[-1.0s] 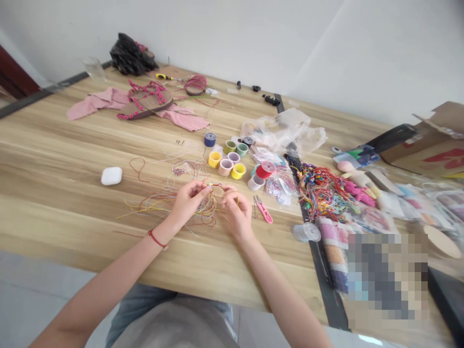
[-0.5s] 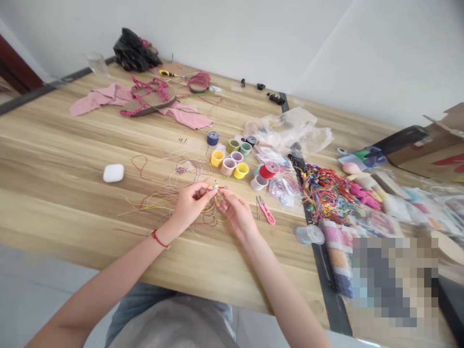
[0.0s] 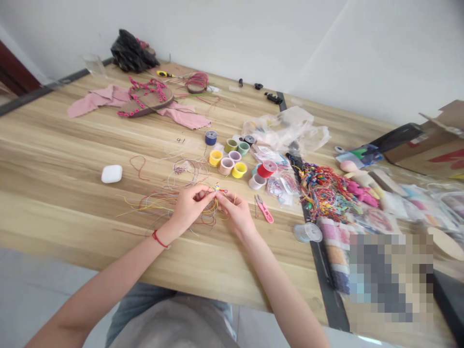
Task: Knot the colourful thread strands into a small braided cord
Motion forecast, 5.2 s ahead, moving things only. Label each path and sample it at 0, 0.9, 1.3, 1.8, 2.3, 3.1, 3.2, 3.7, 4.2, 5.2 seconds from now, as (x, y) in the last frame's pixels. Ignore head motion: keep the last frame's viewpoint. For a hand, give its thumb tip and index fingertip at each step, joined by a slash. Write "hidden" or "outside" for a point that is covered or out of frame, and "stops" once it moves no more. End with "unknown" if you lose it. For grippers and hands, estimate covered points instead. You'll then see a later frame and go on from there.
left hand: (216, 194)/(213, 197) (216, 199)/(216, 199) (216, 198)/(215, 200) (215, 196)/(213, 199) (214, 195)/(213, 198) (215, 196)/(213, 200) (215, 195)/(213, 199) (216, 196)/(213, 200) (213, 189)/(214, 189) (207, 190)/(200, 176)
right hand: (217, 194)/(219, 200) (222, 191)/(223, 198) (222, 192)/(222, 198) (221, 191)/(222, 197) (221, 191)/(220, 196) (221, 191)/(219, 198) (223, 190)/(219, 198) (221, 191)/(220, 200) (223, 190)/(225, 200) (223, 189)/(229, 201)

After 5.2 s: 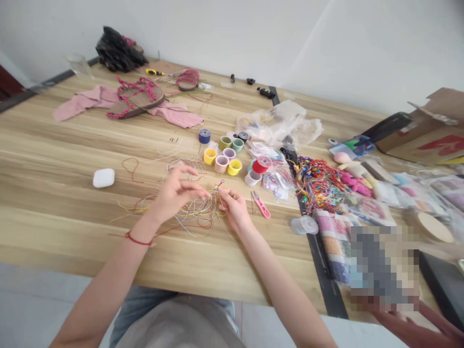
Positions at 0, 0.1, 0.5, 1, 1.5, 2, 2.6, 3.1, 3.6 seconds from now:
left hand: (202, 190)/(194, 176) (218, 202)/(213, 195) (222, 204)/(217, 204) (220, 201)/(217, 203) (217, 194)/(210, 200) (203, 185)/(201, 188) (212, 205)/(211, 205) (216, 210)/(212, 211) (203, 186)/(199, 195)

